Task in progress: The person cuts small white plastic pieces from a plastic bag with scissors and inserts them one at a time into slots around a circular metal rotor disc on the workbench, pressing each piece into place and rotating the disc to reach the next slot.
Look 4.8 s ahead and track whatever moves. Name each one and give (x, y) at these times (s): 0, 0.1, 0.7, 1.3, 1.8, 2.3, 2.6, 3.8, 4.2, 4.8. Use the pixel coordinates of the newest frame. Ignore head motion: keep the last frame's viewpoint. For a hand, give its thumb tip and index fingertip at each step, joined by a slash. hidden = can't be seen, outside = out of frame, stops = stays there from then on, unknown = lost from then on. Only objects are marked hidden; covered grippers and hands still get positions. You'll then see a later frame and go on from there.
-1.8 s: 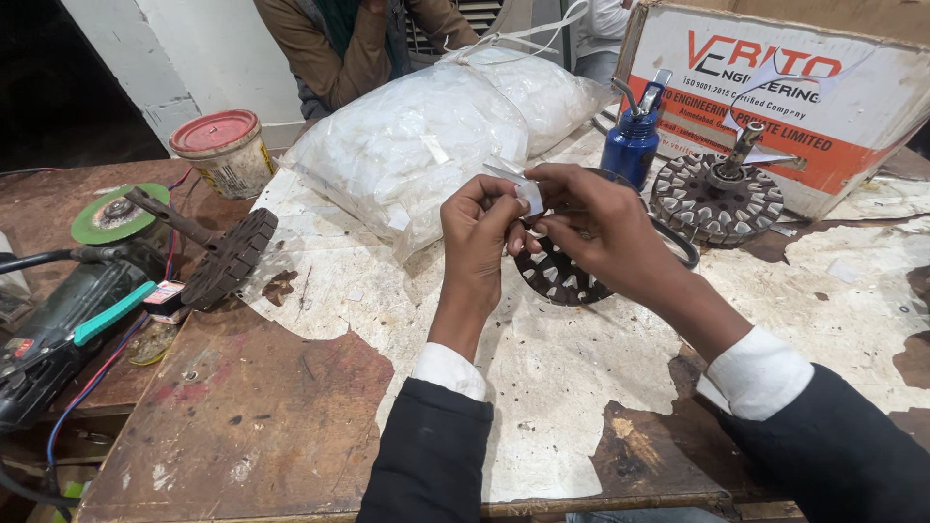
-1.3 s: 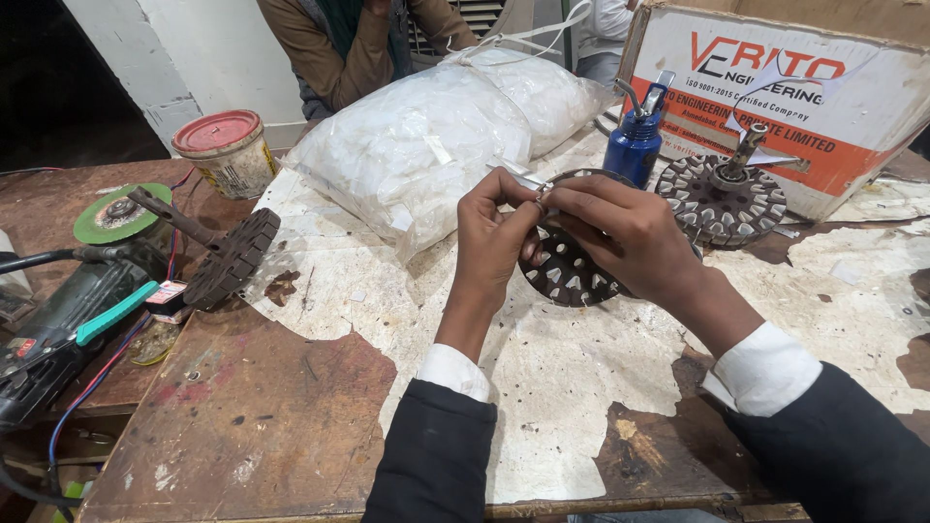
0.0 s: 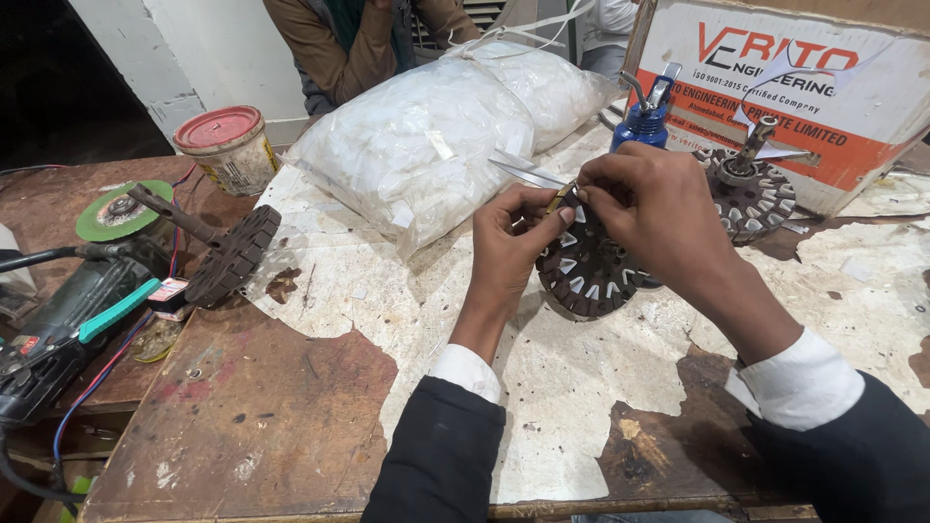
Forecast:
left hand: (570, 212)/(567, 199) (571, 215)/(567, 203) (571, 218)/(566, 204) (571, 217)/(566, 204) (570, 219)/(565, 206) (568, 222)/(561, 208) (568, 224)/(562, 208) (584, 203)/(562, 191) (570, 200)/(559, 206) (565, 194)/(549, 206)
right hand: (588, 192)/(586, 175) (588, 192)/(587, 177) (584, 190)/(588, 182) (585, 194)/(586, 180) (580, 194)/(581, 179) (580, 191)/(581, 173) (576, 197)/(579, 183) (569, 257)/(559, 174) (554, 264)/(555, 173) (557, 261)/(555, 174)

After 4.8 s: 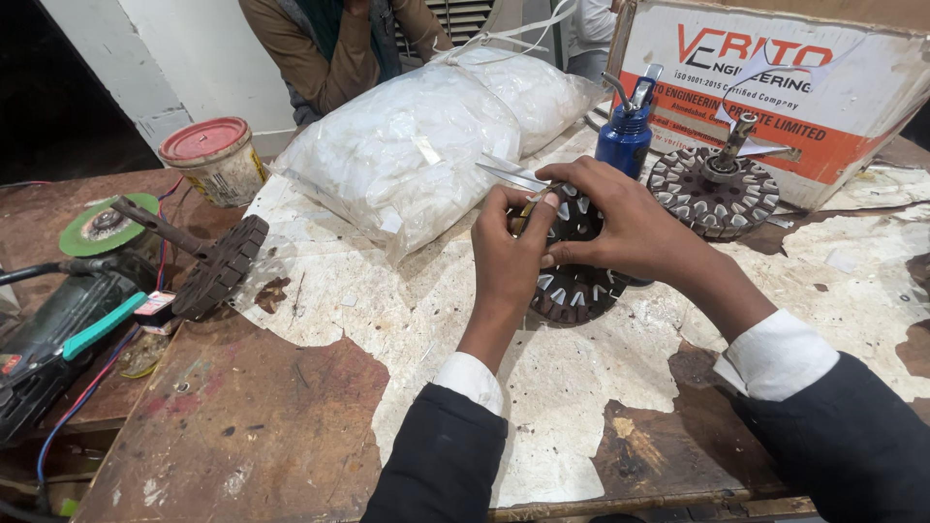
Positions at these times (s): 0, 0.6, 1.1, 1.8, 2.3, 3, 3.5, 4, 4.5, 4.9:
slotted metal rotor disc with shaft: (575, 259) (573, 258) (573, 258) (565, 253) (566, 255) (582, 249) (511, 214) (529, 197) (523, 197) (530, 200)
black-handled scissors: (516, 174) (516, 174) (516, 174) (516, 174) (516, 174) (634, 240) (634, 217) (593, 121) (622, 187) (629, 191)
small white plastic piece: (562, 209) (560, 209) (562, 209) (535, 203) (535, 202) (551, 216) hidden hidden hidden hidden
left hand: (553, 196)/(538, 208) (550, 197)/(539, 207) (547, 192)/(542, 199) (516, 193)/(525, 204) (516, 191)/(532, 195) (546, 198)/(535, 218) (505, 176)/(486, 189) (540, 181)/(517, 191) (536, 184)/(514, 195) (549, 188)/(528, 196)
right hand: (549, 263)/(544, 176) (544, 264)/(542, 176) (544, 265)/(543, 175) (536, 267)/(538, 174) (537, 265)/(539, 176) (627, 260)/(622, 222) (624, 250)/(620, 226) (583, 215)/(621, 167) (646, 293)/(709, 247) (650, 292)/(724, 252)

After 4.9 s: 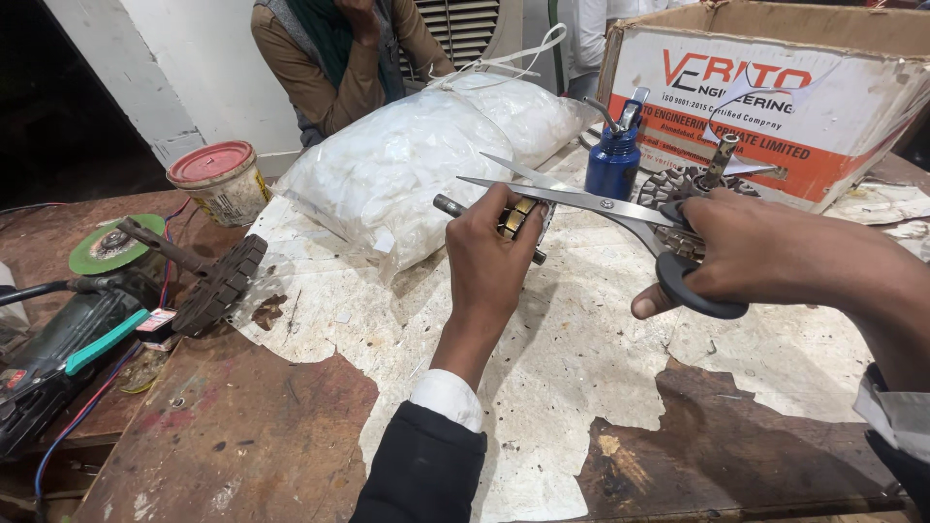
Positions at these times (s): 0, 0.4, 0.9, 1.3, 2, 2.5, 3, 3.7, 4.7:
slotted metal rotor disc with shaft: (523, 218) (524, 218) (525, 217) (525, 217) (531, 219) (530, 217) (531, 216) (536, 218) (534, 257)
black-handled scissors: (618, 209) (622, 209) (619, 209) (622, 206) (631, 210) (628, 211) (631, 210) (633, 208) (631, 309)
left hand: (541, 206)/(521, 214) (543, 206)/(525, 212) (540, 206)/(523, 208) (542, 207)/(528, 201) (554, 209)/(533, 215) (550, 207)/(529, 211) (551, 209)/(530, 211) (560, 212)/(538, 211) (517, 197)/(517, 185)
right hand: (644, 309)/(718, 269) (647, 307)/(712, 276) (643, 310)/(709, 276) (643, 309)/(719, 272) (654, 315)/(735, 285) (651, 301)/(724, 284) (665, 291)/(720, 280) (684, 288)/(728, 273) (581, 187)/(574, 174)

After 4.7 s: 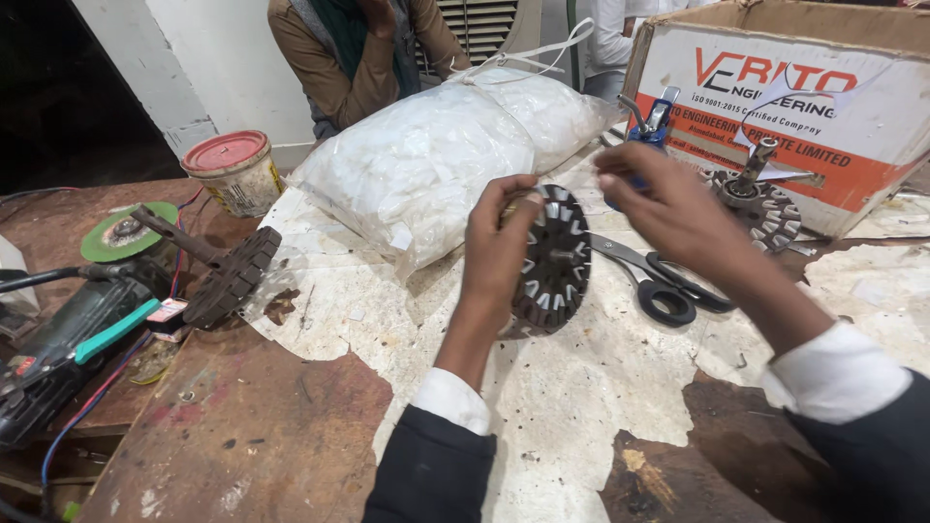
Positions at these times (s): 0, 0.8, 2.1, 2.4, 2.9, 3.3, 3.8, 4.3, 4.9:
slotted metal rotor disc with shaft: (551, 259) (565, 286) (565, 286) (567, 288) (568, 289) (566, 288) (562, 284) (566, 284) (570, 291)
left hand: (536, 196)/(535, 184) (534, 211)/(541, 215) (536, 213)/(542, 217) (535, 213)/(540, 220) (536, 212)/(540, 222) (533, 212)/(536, 217) (532, 212)/(538, 218) (537, 208)/(546, 214) (543, 212)/(553, 222)
right hand: (602, 189)/(594, 174) (563, 209)/(553, 224) (570, 211)/(570, 219) (570, 213)/(571, 223) (567, 214)/(566, 224) (566, 215)/(566, 226) (566, 222)/(558, 227) (569, 212)/(564, 219) (572, 215)/(568, 219)

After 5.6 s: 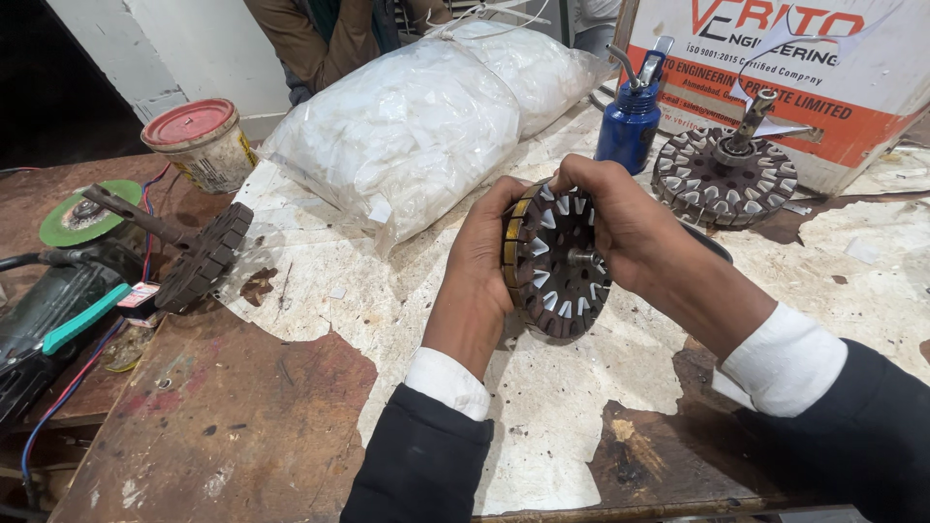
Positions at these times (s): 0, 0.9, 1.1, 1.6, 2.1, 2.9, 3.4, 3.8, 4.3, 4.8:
slotted metal rotor disc with shaft: (558, 259) (560, 255) (561, 254) (561, 253) (563, 253) (569, 253) (517, 218) (520, 215) (524, 213) (529, 213)
black-handled scissors: (709, 244) (709, 244) (709, 244) (709, 244) (709, 244) (643, 267) (635, 203) (669, 185) (691, 164) (695, 164)
left hand: (528, 183)/(538, 187) (513, 173)/(531, 180) (505, 168)/(534, 181) (503, 161)/(536, 180) (519, 166)/(535, 184) (543, 186)/(525, 217) (477, 162)/(482, 192) (484, 169)/(479, 189) (489, 167)/(483, 187) (498, 165)/(490, 186)
right hand: (558, 180)/(553, 187) (567, 188)/(566, 175) (569, 186)/(571, 174) (572, 184)/(570, 171) (569, 183)/(567, 173) (589, 235)/(590, 197) (579, 179)/(584, 188) (576, 182)/(580, 169) (588, 175)/(596, 162) (597, 174)/(601, 155)

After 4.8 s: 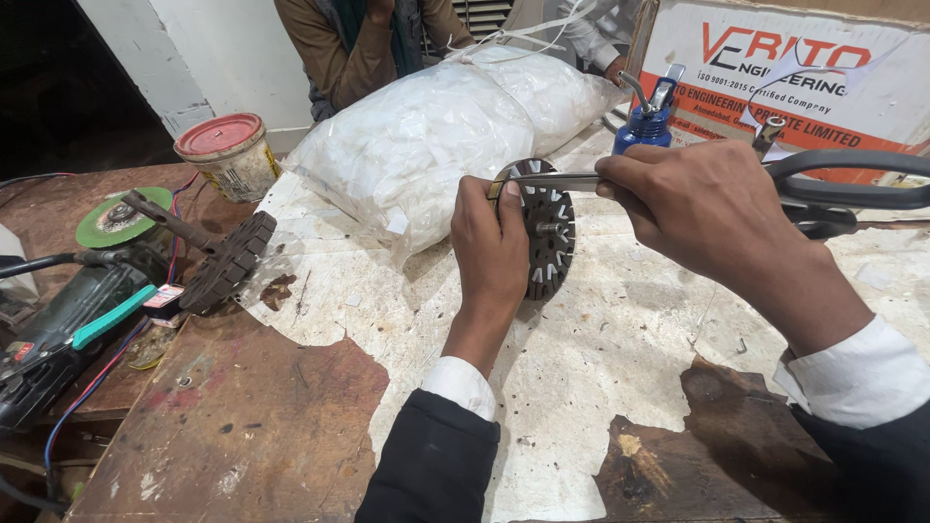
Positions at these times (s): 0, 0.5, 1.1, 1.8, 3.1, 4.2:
black-handled scissors: (705, 186) (706, 181) (716, 197) (706, 209) (759, 287) (759, 287)
small white plastic piece: (395, 219) (395, 219) (395, 219) (395, 219) (395, 219) (375, 210)
left hand: (512, 182)/(503, 202) (515, 179)/(507, 179) (547, 180)/(541, 168) (548, 183)/(537, 188) (501, 172)/(507, 199) (378, 212)/(376, 217)
right hand: (608, 193)/(612, 175) (613, 189)/(617, 171) (632, 194)/(634, 181) (626, 201)/(638, 206) (555, 224)/(565, 221) (562, 211)/(582, 240)

